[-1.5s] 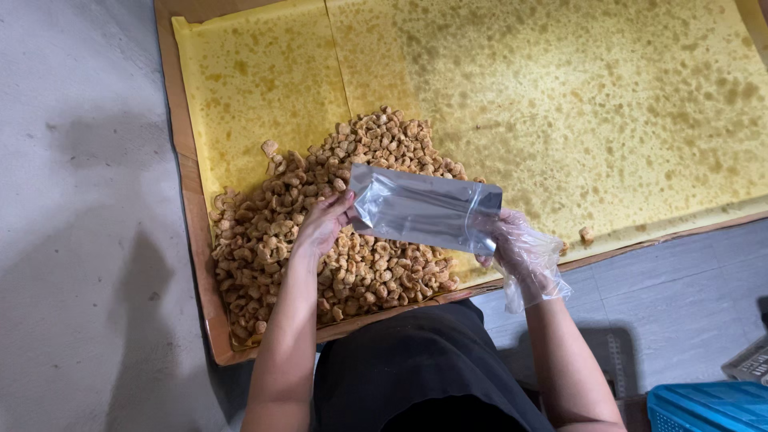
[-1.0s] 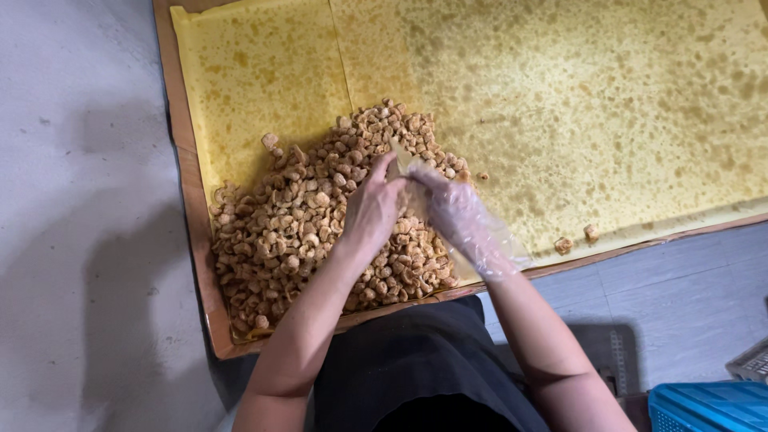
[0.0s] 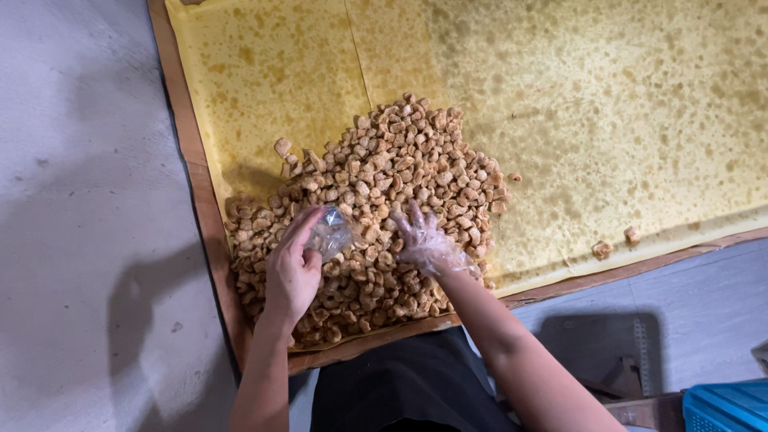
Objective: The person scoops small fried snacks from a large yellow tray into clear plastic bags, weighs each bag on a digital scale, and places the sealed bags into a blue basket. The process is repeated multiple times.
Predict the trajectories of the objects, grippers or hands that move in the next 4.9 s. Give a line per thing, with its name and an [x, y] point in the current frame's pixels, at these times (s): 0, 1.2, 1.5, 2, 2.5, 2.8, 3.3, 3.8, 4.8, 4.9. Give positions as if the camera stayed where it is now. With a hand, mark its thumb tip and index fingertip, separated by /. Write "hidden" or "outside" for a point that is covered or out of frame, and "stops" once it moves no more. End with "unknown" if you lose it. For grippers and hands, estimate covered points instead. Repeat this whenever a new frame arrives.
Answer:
clear plastic pouch: [329, 233] [438, 212] [443, 213] [437, 217] [430, 228] [418, 223] [392, 223] [453, 227] [462, 216] [461, 220]
handful of fried snacks: hidden hidden hidden hidden hidden hidden [451, 229] [503, 206] hidden hidden
left hand: [309, 252]/[322, 208] [445, 238]/[422, 189] [453, 236]/[425, 190] [442, 241]/[426, 197] [412, 232]/[408, 213] [403, 244]/[397, 202] [378, 247]/[373, 200] [452, 248]/[437, 199] [456, 236]/[455, 203] [456, 233]/[456, 199]
right hand: [399, 262]/[394, 210] [501, 197]/[481, 161] [473, 205]/[490, 165] [461, 209]/[446, 201] [472, 234]/[501, 215] [439, 248]/[460, 216] [430, 252]/[436, 232] [551, 219]/[521, 172] [510, 205]/[507, 187] [528, 195]/[520, 183]

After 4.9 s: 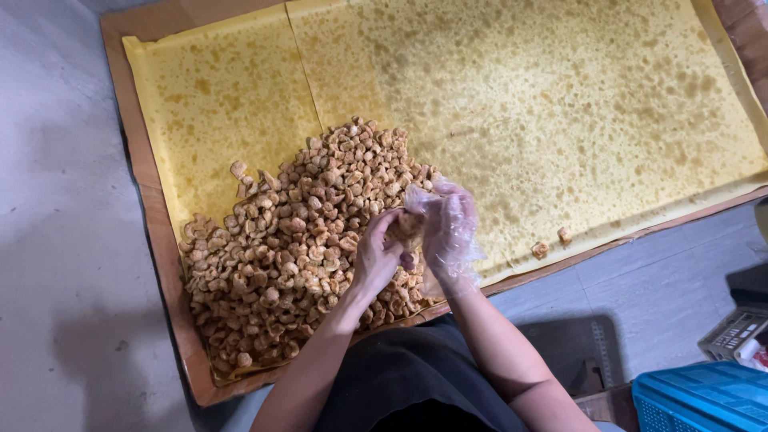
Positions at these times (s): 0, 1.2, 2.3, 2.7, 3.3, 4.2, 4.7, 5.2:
clear plastic pouch: [407, 228] [365, 247] [403, 234] [403, 232] [396, 240] [437, 238] outside outside
left hand: [403, 241]/[400, 209] [347, 267]/[354, 229] [400, 253]/[397, 214] [388, 236]/[393, 206] [383, 251]/[395, 219] [416, 247]/[437, 218] [677, 417]/outside outside
right hand: [455, 195]/[448, 185] [399, 196]/[418, 182] [422, 209]/[429, 196] [443, 206]/[458, 196] [523, 231]/[531, 228] [533, 283]/[540, 277] outside outside

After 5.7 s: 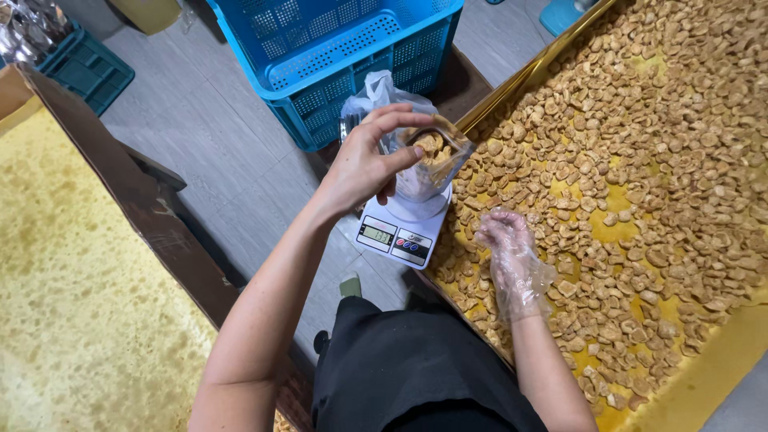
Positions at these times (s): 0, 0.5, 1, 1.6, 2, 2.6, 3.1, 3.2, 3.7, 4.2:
clear plastic pouch: [432, 160] [431, 171] [433, 162] [460, 138] [458, 142] [449, 101] [422, 159] [406, 164] [341, 182] [190, 310]
left hand: [419, 155]/[431, 122] [430, 175]/[425, 123] [434, 136]/[421, 131] [458, 105]/[437, 97] [482, 83]/[461, 73] [448, 176]/[407, 75] [401, 135]/[431, 121] [391, 146]/[419, 124] [316, 159]/[311, 148] [99, 357]/[130, 346]
right hand: [489, 222]/[495, 216] [492, 231]/[498, 224] [457, 229]/[446, 220] [495, 193]/[462, 181] [479, 200]/[451, 181] [469, 183]/[446, 168] [447, 193]/[420, 181] [440, 199]/[416, 186] [381, 208]/[357, 201] [253, 287]/[232, 298]

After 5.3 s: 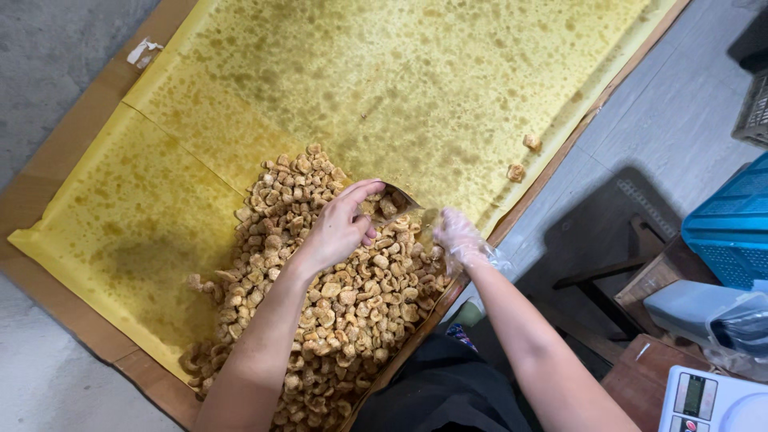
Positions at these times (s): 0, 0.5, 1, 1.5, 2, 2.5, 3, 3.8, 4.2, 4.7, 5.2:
clear plastic pouch: [390, 206] [455, 291] outside hidden outside outside outside outside outside outside outside
left hand: [362, 222]/[379, 185] [401, 244]/[426, 211] [506, 346]/[526, 277] [607, 375]/[576, 362] [635, 365]/[676, 305] [662, 353]/[648, 334] [575, 283]/[547, 276] outside/[760, 259] outside [706, 190]/[717, 197] [752, 212]/outside
right hand: [438, 222]/[439, 219] [484, 239]/[483, 212] [563, 319]/[567, 307] [671, 428]/[639, 371] [682, 387]/[654, 350] [670, 362]/[654, 331] [680, 360]/[657, 335] outside outside outside outside

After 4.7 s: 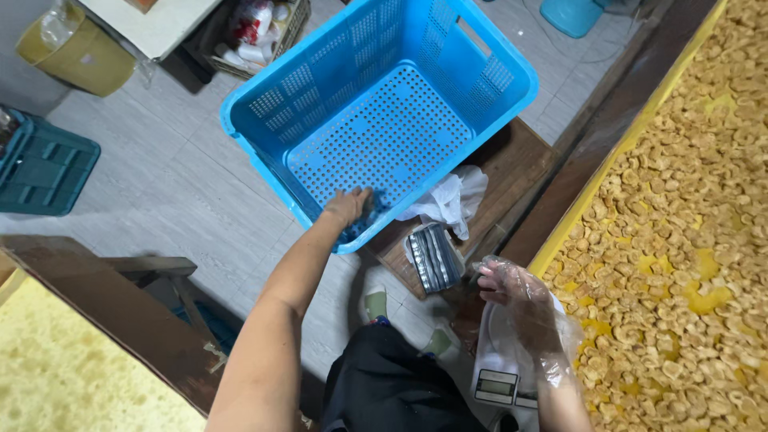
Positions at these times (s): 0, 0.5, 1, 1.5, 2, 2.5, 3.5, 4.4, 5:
clear plastic pouch: [364, 216] [377, 207] [377, 207] [377, 207] hidden hidden hidden hidden hidden
clear plastic pouch: hidden hidden [421, 247] [402, 240] [375, 343] outside outside outside outside
left hand: [364, 203]/[370, 192] [384, 204]/[383, 178] [430, 252]/[429, 248] [405, 244]/[410, 247] [395, 356]/[390, 362] outside outside outside outside
right hand: [508, 270]/[489, 264] [519, 267]/[498, 261] [533, 258]/[512, 252] [509, 249]/[490, 246] [388, 361]/[389, 351] outside outside outside outside

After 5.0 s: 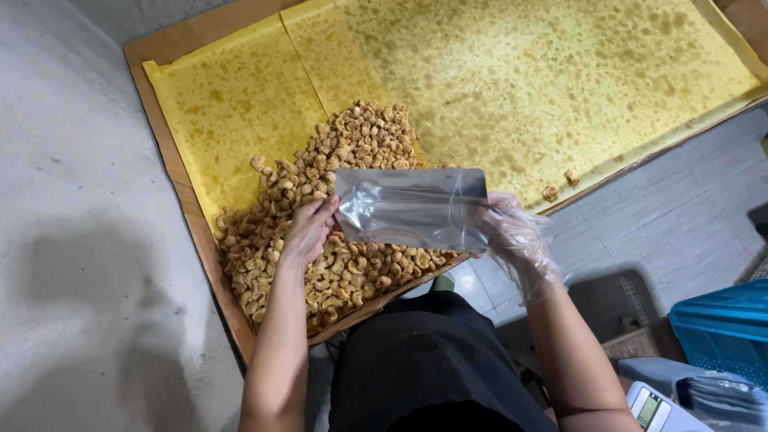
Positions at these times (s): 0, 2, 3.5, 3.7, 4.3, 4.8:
clear plastic pouch: [412, 209] [288, 212] [269, 206] [236, 220] [252, 227] [293, 212]
handful of fried snacks: hidden hidden hidden hidden [321, 235] [353, 173]
left hand: [336, 200]/[340, 211] [281, 228]/[271, 190] [272, 230]/[244, 184] [242, 238]/[214, 198] [256, 254]/[232, 213] [298, 241]/[279, 199]
right hand: [466, 206]/[463, 211] [343, 221]/[337, 206] [307, 221]/[307, 208] [280, 288]/[264, 249] [307, 267]/[293, 251] [352, 160]/[350, 145]

